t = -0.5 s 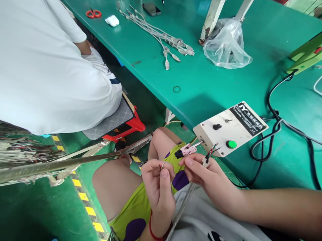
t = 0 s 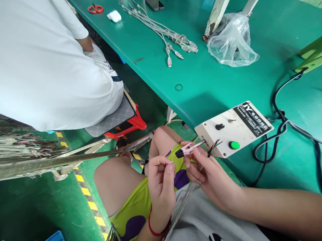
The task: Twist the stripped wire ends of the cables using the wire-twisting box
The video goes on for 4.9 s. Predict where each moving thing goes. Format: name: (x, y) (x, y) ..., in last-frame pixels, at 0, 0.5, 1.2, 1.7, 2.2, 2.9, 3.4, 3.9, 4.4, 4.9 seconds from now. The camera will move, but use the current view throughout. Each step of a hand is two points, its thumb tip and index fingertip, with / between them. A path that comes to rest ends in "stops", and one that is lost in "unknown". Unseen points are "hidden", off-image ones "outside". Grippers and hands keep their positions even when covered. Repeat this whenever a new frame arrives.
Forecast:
bunch of grey cables with stripped wire ends: (208, 156) (207, 156) (207, 155) (292, 198) (276, 143) (215, 175) (214, 172) (213, 172) (207, 158) (202, 157)
single grey cable with stripped wire ends: (166, 167) (164, 163) (167, 160) (167, 157) (168, 159) (180, 182) (185, 193) (180, 188) (166, 169) (166, 166)
left hand: (166, 164)/(168, 164) (167, 158)/(166, 162) (172, 156)/(170, 159) (169, 157)/(167, 160) (168, 159)/(167, 159) (175, 185)/(177, 184) (183, 199)/(186, 195) (182, 185)/(180, 182) (167, 167)/(167, 169) (169, 160)/(169, 163)
right hand: (191, 144)/(184, 149) (192, 144)/(187, 155) (194, 143)/(194, 168) (264, 185)/(248, 219) (232, 129)/(241, 167) (182, 187)/(186, 181) (184, 179)/(186, 181) (185, 175)/(188, 181) (186, 149)/(187, 169) (188, 146)/(181, 145)

